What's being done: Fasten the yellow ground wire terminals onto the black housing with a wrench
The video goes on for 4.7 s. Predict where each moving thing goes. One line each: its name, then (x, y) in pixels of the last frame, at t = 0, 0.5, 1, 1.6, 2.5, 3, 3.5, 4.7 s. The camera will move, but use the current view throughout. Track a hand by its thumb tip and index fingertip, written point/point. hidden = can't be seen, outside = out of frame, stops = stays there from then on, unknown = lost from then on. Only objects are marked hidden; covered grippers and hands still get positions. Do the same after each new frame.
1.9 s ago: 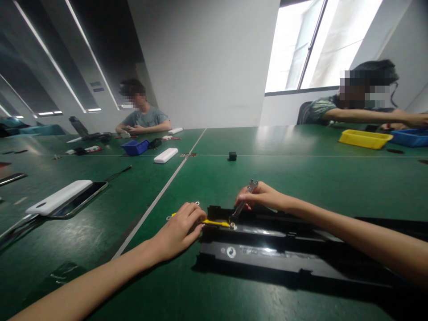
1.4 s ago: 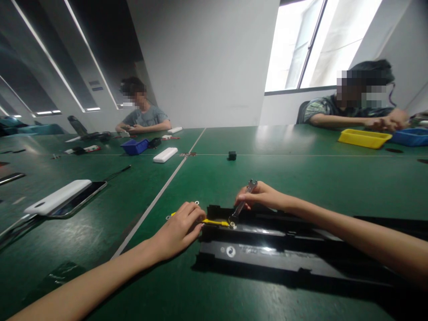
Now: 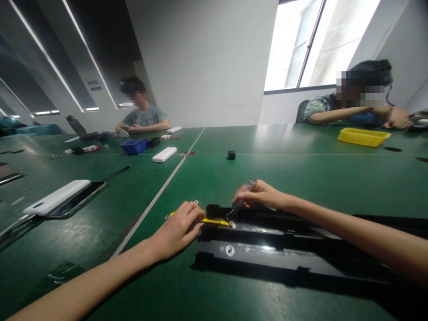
small silver metal wrench: (242, 198) (242, 198) (242, 198) (243, 198) (243, 198) (242, 200) (243, 193) (234, 194)
right hand: (238, 196)/(235, 202) (238, 197)/(236, 203) (238, 197)/(236, 203) (238, 198)/(236, 205) (239, 197)/(237, 205) (237, 195)/(237, 205) (237, 188)/(241, 203) (227, 185)/(237, 207)

